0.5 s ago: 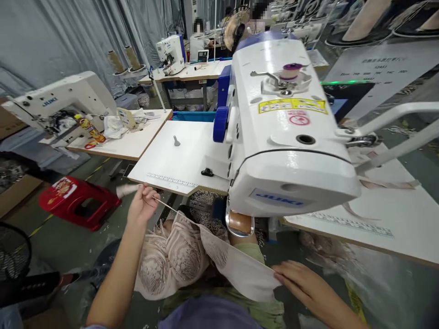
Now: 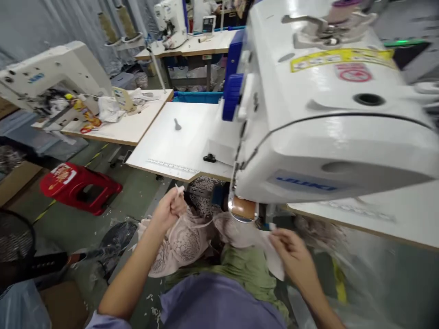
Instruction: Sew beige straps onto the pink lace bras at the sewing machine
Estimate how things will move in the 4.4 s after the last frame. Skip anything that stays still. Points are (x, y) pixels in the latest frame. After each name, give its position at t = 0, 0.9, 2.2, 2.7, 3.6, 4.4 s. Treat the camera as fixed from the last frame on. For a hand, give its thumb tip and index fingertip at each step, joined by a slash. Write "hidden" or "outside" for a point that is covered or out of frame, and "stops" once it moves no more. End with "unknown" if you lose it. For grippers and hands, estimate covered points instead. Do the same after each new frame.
pink lace bra: (230, 230) (254, 223) (237, 228) (235, 229) (234, 225) (243, 227)
left hand: (178, 187)/(181, 196) (246, 222)/(255, 224) (246, 228)/(243, 226) (249, 238)/(250, 238) (248, 231)/(243, 233) (261, 238)/(245, 242)
right hand: (271, 237)/(274, 238) (258, 218)/(256, 217) (256, 234)/(249, 231) (253, 238)/(252, 238) (254, 236)/(250, 236) (256, 238)/(255, 237)

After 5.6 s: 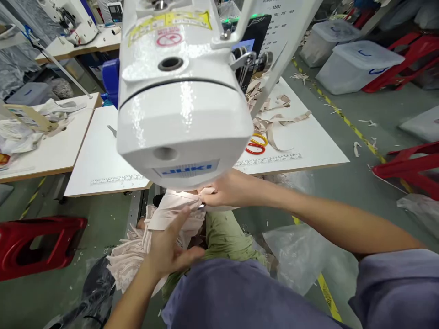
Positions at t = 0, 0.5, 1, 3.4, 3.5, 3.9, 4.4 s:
pink lace bra: (177, 210) (177, 205) (177, 207) (166, 215) (170, 214) (176, 207) (215, 221)
left hand: (193, 251)/(182, 208) (190, 223)/(195, 203) (197, 220)/(199, 196) (192, 215)/(189, 193) (195, 215)/(191, 191) (195, 216)/(176, 190) (235, 264)/(222, 228)
right hand: (206, 199)/(210, 205) (203, 195)/(199, 196) (205, 191)/(201, 195) unknown

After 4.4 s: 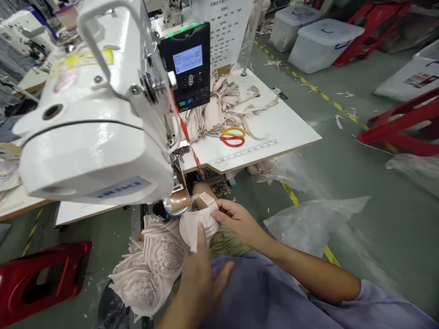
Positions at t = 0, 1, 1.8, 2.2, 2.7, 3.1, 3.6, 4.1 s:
pink lace bra: (199, 224) (190, 227) (197, 226) (192, 227) (181, 231) stops
red and yellow scissors: (230, 136) (230, 136) (230, 136) (227, 137) (234, 214) (207, 238) (215, 245) (200, 242)
left hand: (224, 262)/(207, 229) (191, 224)/(194, 233) (191, 221)/(197, 231) (188, 220)/(189, 232) (176, 224)/(183, 232) (182, 225)/(186, 234) (173, 226)/(175, 235) (175, 226)/(177, 238)
right hand: (211, 213)/(205, 215) (196, 225)/(193, 219) (199, 223)/(192, 221) (223, 147)/(217, 142) (238, 215)/(231, 203) (215, 238)/(206, 226) (225, 248)/(211, 232) (208, 240)/(197, 228)

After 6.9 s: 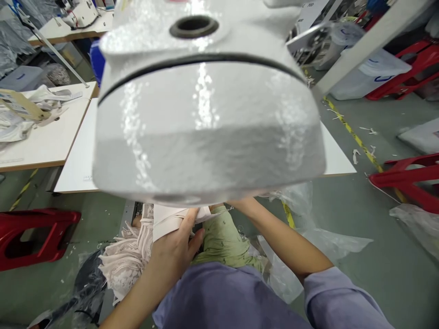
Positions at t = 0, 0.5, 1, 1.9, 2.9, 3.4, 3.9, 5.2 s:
pink lace bra: (175, 218) (167, 221) (169, 218) (183, 211) (216, 241) (214, 240) (214, 223) hidden
pink lace bra: (129, 260) (129, 260) (129, 260) (129, 260) (129, 260) (129, 260) (143, 260) (247, 259)
left hand: (198, 229)/(194, 200) (192, 230)/(190, 202) (195, 229)/(194, 202) (201, 231)/(179, 200) (218, 253)/(220, 263) (216, 252)/(216, 251) (127, 277)/(120, 293) (225, 234)/(217, 249)

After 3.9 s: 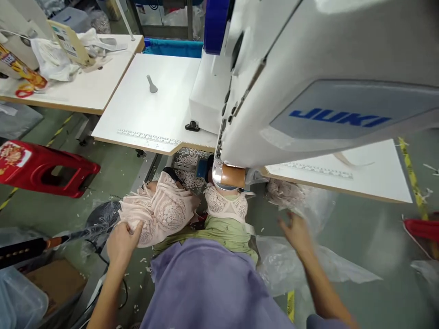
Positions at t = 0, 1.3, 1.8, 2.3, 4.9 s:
pink lace bra: (158, 212) (256, 226) (252, 228) (273, 215) (239, 201)
beige strap: hidden hidden (296, 114) (317, 154) hidden
left hand: (140, 221)/(133, 232) (248, 210)/(233, 221) (241, 211)/(227, 222) (254, 209)/(263, 196) (236, 177)/(240, 176)

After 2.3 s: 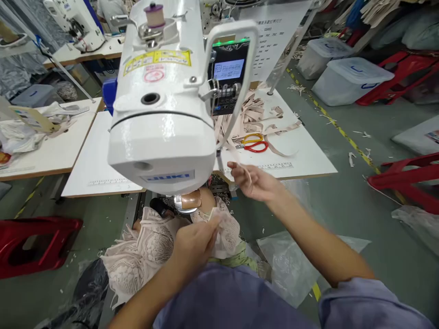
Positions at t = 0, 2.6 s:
pink lace bra: (219, 230) (196, 226)
left hand: (211, 228)/(216, 213) (189, 205)/(196, 201)
right hand: (234, 166)/(234, 169) (191, 176)/(195, 179)

